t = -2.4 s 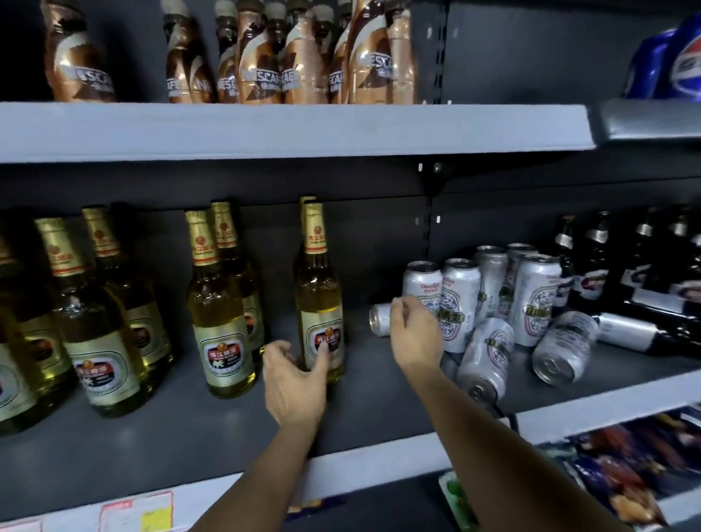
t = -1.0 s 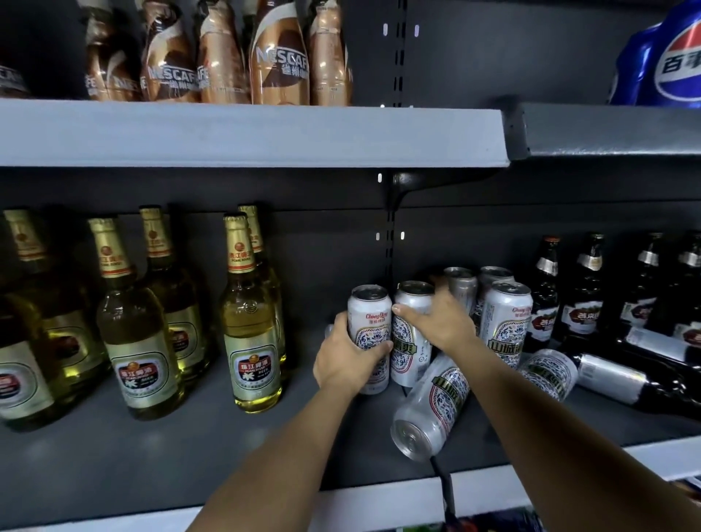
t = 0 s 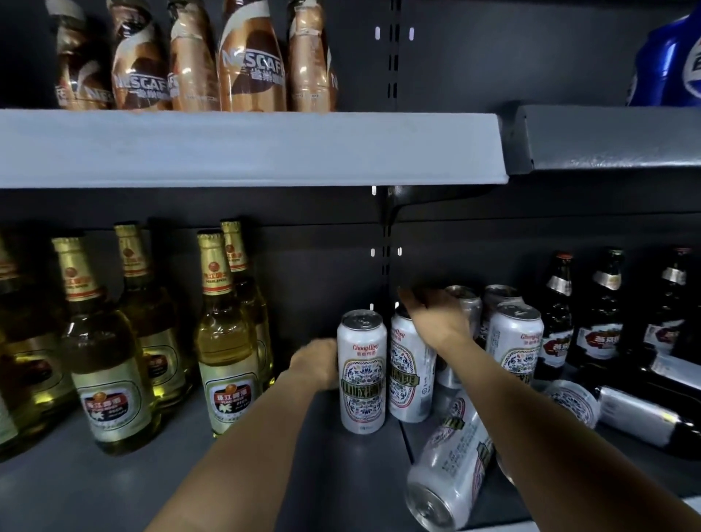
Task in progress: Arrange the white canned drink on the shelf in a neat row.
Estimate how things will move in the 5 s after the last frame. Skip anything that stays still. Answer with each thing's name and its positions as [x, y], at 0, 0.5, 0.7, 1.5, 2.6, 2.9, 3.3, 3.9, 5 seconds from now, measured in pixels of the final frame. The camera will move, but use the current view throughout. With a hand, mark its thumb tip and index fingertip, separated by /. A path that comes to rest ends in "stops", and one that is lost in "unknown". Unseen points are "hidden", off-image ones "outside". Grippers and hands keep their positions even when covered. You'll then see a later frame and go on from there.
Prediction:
white beer can: [327, 359] [328, 359] [331, 332] [316, 337] [326, 355] [332, 336] [332, 333] [333, 343] [333, 343]
white beer can: [363, 371] [363, 371] [363, 371] [365, 366] [370, 365] [369, 352] [369, 354] [388, 346] [388, 346]
white beer can: [411, 367] [409, 374] [409, 374] [409, 374] [409, 374] [409, 374] [409, 374] [416, 360] [434, 359]
white beer can: [451, 463] [451, 463] [451, 463] [451, 463] [451, 463] [451, 463] [451, 463] [440, 450] [420, 409]
white beer can: [570, 406] [570, 406] [570, 406] [570, 406] [570, 406] [570, 406] [570, 406] [570, 406] [541, 432]
left hand: [347, 370]/[342, 359] [324, 382]/[312, 344] [336, 376]/[309, 357] [339, 379]/[305, 361] [351, 388]/[317, 364] [348, 370]/[321, 350] [349, 369]/[323, 350] [466, 394]/[416, 404] [450, 428]/[394, 380]
right hand: [401, 284]/[404, 295] [401, 280]/[405, 300] [377, 273]/[383, 286] [339, 340]/[348, 304] [310, 337]/[317, 298] [339, 330]/[348, 281] [356, 318]/[365, 293] [386, 304]/[421, 285] [521, 410]/[608, 414]

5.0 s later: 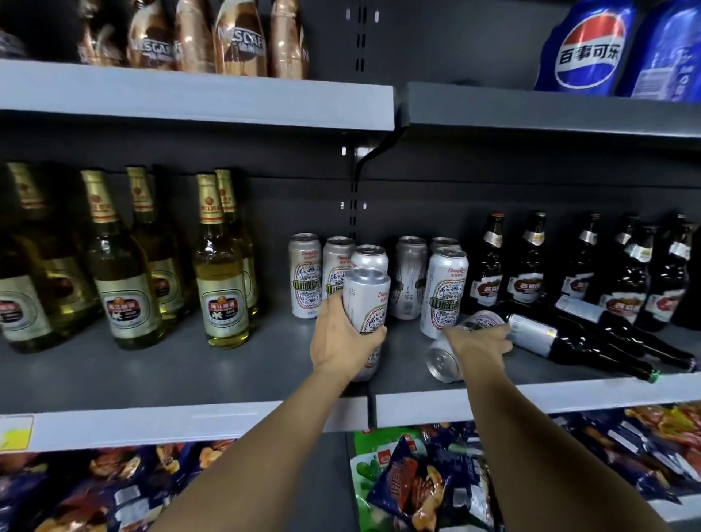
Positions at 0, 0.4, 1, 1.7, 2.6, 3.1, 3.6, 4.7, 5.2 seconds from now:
white beer can: [337, 267] [337, 267] [337, 267] [337, 267] [337, 267] [337, 267] [337, 267] [337, 286] [338, 289]
white beer can: [369, 260] [369, 260] [369, 260] [369, 260] [369, 260] [369, 260] [369, 260] [368, 286] [372, 278]
white beer can: [366, 318] [356, 304] [354, 325] [354, 302] [394, 319] [407, 319] [412, 330] stops
white beer can: [462, 347] [476, 343] [489, 329] [489, 319] [475, 327] stops
left hand: [384, 327]/[347, 296] [388, 329]/[365, 299] [514, 298]/[476, 290] [382, 305]/[315, 283] [365, 332]/[394, 281] [408, 325]/[395, 317] [373, 301]/[379, 311] [354, 253]/[344, 233] [358, 258]/[336, 235]
right hand: [445, 325]/[509, 330] [481, 317]/[494, 326] [480, 355]/[476, 327] [468, 343]/[502, 307] [390, 336]/[411, 281] [393, 347]/[416, 323] [457, 261]/[453, 239] [356, 273]/[374, 262] [381, 265]/[365, 238]

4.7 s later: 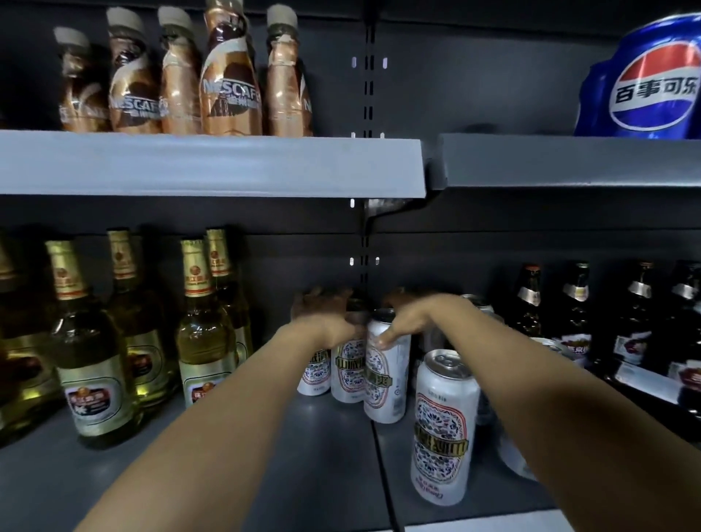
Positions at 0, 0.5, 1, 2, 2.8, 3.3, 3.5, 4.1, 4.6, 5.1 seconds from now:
white beer can: [314, 371] [314, 371] [314, 371] [314, 371] [314, 371] [314, 371] [314, 371] [311, 353] [311, 358] [305, 321]
white beer can: [387, 367] [391, 354] [399, 354] [399, 354] [396, 351] [396, 341] [389, 344] stops
white beer can: [440, 340] [440, 340] [430, 333] [446, 330] [441, 320] [441, 319] [433, 304] [433, 304] [433, 304] [443, 337]
left hand: [368, 320]/[354, 294] [372, 325]/[345, 295] [398, 320]/[376, 274] [450, 326]/[445, 289] [403, 347]/[398, 294] [397, 335]/[397, 290] [394, 300]/[377, 277] [331, 324]/[318, 293] [320, 328]/[319, 290] [420, 441]/[442, 381]
right hand: [371, 346]/[390, 327] [399, 333]/[379, 298] [431, 309]/[418, 271] [480, 302]/[467, 285] [449, 309]/[435, 284] [447, 306]/[435, 281] [413, 284]/[407, 279] [343, 326]/[354, 301] [342, 317]/[356, 297] [422, 297]/[426, 293]

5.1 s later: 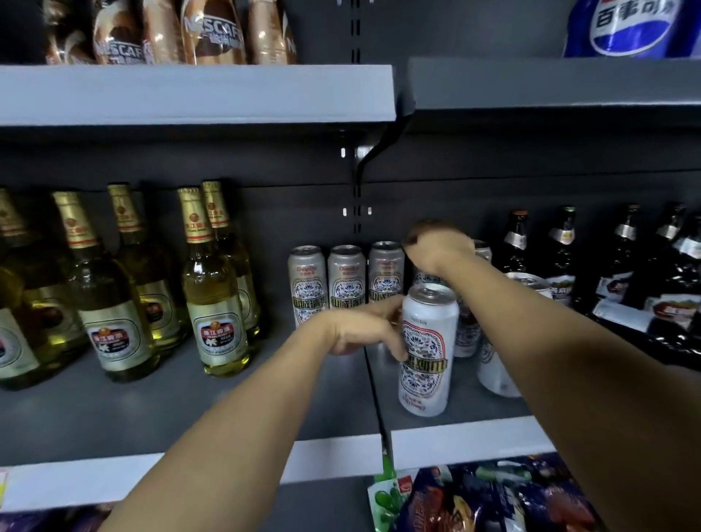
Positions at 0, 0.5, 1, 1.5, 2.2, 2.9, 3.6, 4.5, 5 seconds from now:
white beer can: [308, 285] [308, 285] [308, 285] [308, 285] [308, 285] [308, 285] [290, 263] [299, 256] [299, 256]
white beer can: [386, 272] [386, 272] [386, 272] [386, 272] [372, 296] [375, 298] [388, 274] stops
white beer can: [427, 350] [358, 322] [313, 324] [308, 318] [311, 316] [309, 318] [309, 318] [302, 296] [304, 316]
white beer can: [504, 356] [504, 356] [504, 356] [504, 356] [504, 356] [504, 356] [504, 356] [504, 356] [521, 337]
left hand: [404, 361]/[426, 314] [381, 335]/[360, 302] [312, 340]/[297, 313] [321, 353]/[294, 320] [319, 351]/[300, 317] [269, 284]/[297, 293] [263, 264]/[301, 282] [295, 299]/[285, 310] [507, 344]/[472, 321]
right hand: [409, 240]/[414, 238] [353, 246]/[365, 274] [289, 303]/[303, 262] [287, 300]/[293, 268] [349, 248]/[364, 237] [329, 255]/[349, 232] [281, 254]/[311, 253] [394, 239]/[408, 251] [484, 265]/[501, 272]

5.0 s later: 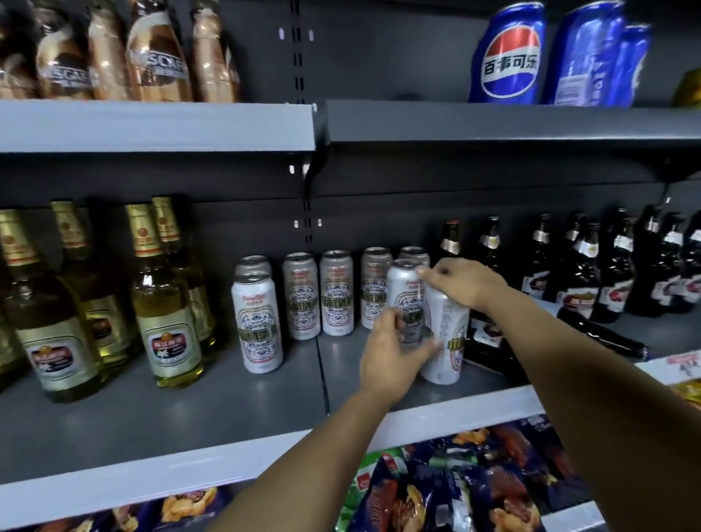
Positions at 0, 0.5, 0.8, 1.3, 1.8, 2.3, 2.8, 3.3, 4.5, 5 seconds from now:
white beer can: [414, 256] [414, 256] [414, 256] [414, 256] [414, 256] [414, 256] [414, 256] [414, 256] [422, 289] [427, 286]
white beer can: [405, 298] [405, 298] [405, 298] [405, 298] [404, 298] [388, 304] [398, 302] [401, 295] [402, 306] [402, 306]
white beer can: [445, 329] [408, 318] [341, 304] [320, 303] [318, 309] [318, 307] [318, 307] [320, 287] stops
left hand: [435, 336]/[408, 319] [434, 354]/[404, 333] [347, 337]/[333, 315] [329, 336]/[309, 320] [334, 337]/[301, 315] [333, 335]/[317, 321] [338, 328]/[290, 311] [402, 277]/[387, 263] [428, 272]/[416, 248] [438, 264]/[414, 248]
right hand: [414, 269]/[433, 274] [383, 292]/[412, 256] [329, 336]/[346, 313] [313, 333]/[329, 315] [399, 279]/[427, 268] [371, 326]/[399, 311] [382, 323]/[410, 306] [443, 260]/[457, 255] [449, 237]/[455, 232] [442, 225]/[432, 213]

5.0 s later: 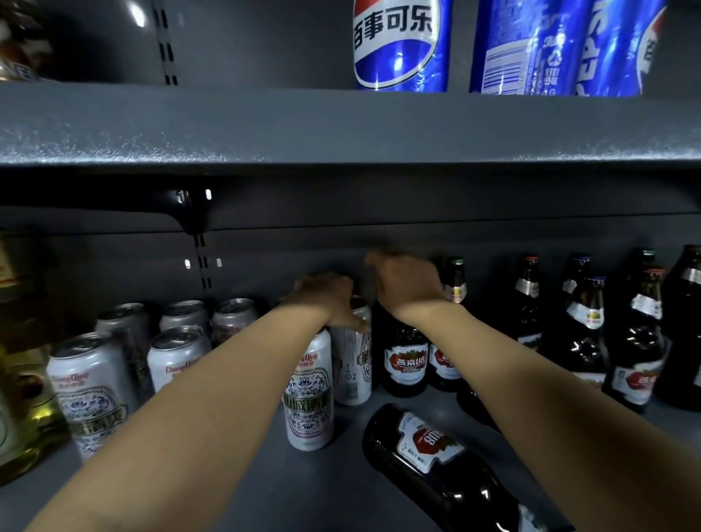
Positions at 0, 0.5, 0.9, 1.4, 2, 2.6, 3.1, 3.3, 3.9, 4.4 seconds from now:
white beer can: hidden hidden [281, 375] [280, 372] [282, 373] [282, 364] [286, 379] [294, 353] stops
white beer can: [353, 356] [353, 357] [349, 360] [345, 358] [350, 353] [350, 376] stops
white beer can: [309, 393] [309, 393] [309, 393] [309, 393] [309, 393] [309, 393] [319, 380] [336, 391] [354, 373] [390, 348]
dark brown beer bottle: [447, 469] [447, 469] [447, 469] [447, 469] [447, 469] [447, 469] [447, 469] [447, 469] [485, 503] [548, 504]
left hand: [373, 324]/[351, 297] [352, 336]/[352, 293] [336, 309]/[336, 289] [331, 314]/[339, 289] [342, 311]/[337, 283] [289, 299]/[292, 287] [281, 305]/[287, 293] [334, 341]/[338, 336] outside/[476, 429] outside/[565, 460]
right hand: [376, 273]/[367, 254] [344, 335]/[347, 282] [348, 328]/[333, 286] [343, 328]/[330, 283] [348, 323]/[339, 286] [295, 302]/[312, 301] [304, 351]/[317, 323] [332, 340]/[333, 337] [338, 347]/[363, 304] [376, 320]/[396, 291]

